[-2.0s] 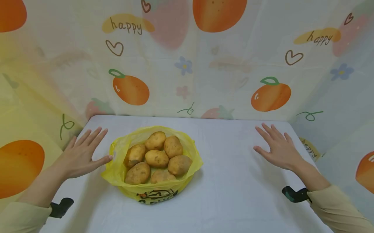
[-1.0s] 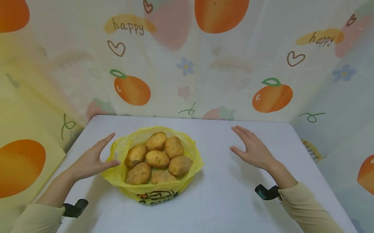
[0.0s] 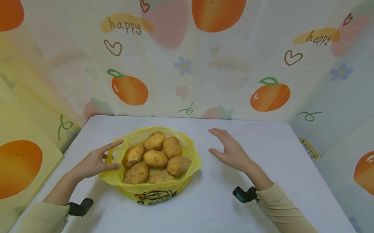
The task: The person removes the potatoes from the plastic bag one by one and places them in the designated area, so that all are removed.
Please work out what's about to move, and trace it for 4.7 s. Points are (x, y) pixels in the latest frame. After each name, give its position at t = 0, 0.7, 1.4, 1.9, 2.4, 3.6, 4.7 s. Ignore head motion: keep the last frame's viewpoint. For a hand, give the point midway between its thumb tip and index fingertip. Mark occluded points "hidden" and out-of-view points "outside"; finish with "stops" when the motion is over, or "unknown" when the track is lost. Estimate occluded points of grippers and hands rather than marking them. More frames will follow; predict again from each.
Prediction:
yellow-brown potato: (178, 166) (178, 166) (178, 166) (178, 166) (178, 167) (178, 165) (186, 149)
right hand: (206, 140) (187, 147) (174, 156) (175, 161) (175, 165) (175, 162) (185, 148)

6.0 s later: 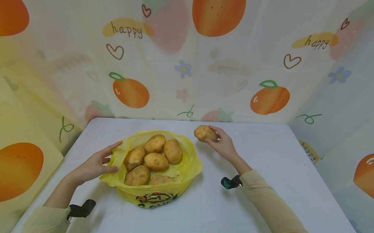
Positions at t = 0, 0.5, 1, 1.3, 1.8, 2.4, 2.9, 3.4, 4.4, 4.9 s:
yellow-brown potato: (205, 133) (211, 132) (216, 131) (219, 132) (218, 133) (218, 134) stops
right hand: (204, 133) (209, 131) (214, 131) (217, 131) (216, 132) (216, 132) (216, 132) (216, 129) (213, 121) (201, 121)

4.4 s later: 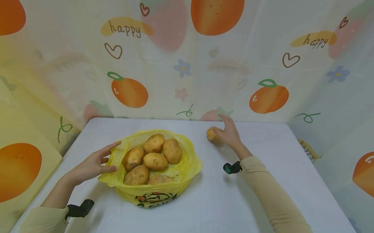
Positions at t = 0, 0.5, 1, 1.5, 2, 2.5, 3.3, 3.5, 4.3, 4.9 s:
right hand: (212, 121) (200, 121) (183, 131) (169, 148) (164, 164) (161, 172) (160, 181) (160, 181) (158, 182) (161, 177)

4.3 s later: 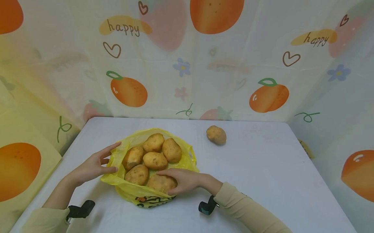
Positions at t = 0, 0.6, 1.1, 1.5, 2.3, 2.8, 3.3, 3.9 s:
yellow-brown potato: (162, 183) (164, 178) (164, 172) (165, 170) (182, 151) (194, 141) (206, 136) (220, 129)
right hand: (158, 182) (160, 177) (161, 171) (162, 169) (181, 150) (193, 142) (204, 136) (218, 128)

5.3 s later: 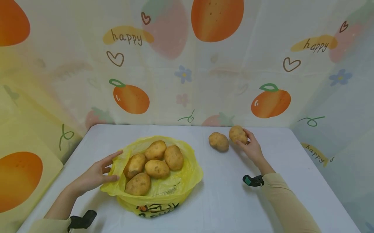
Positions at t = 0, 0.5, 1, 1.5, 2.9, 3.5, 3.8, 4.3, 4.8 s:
right hand: (236, 134) (236, 138) (235, 139) (234, 139) (235, 138) (240, 133) (235, 132) (216, 134) (200, 138)

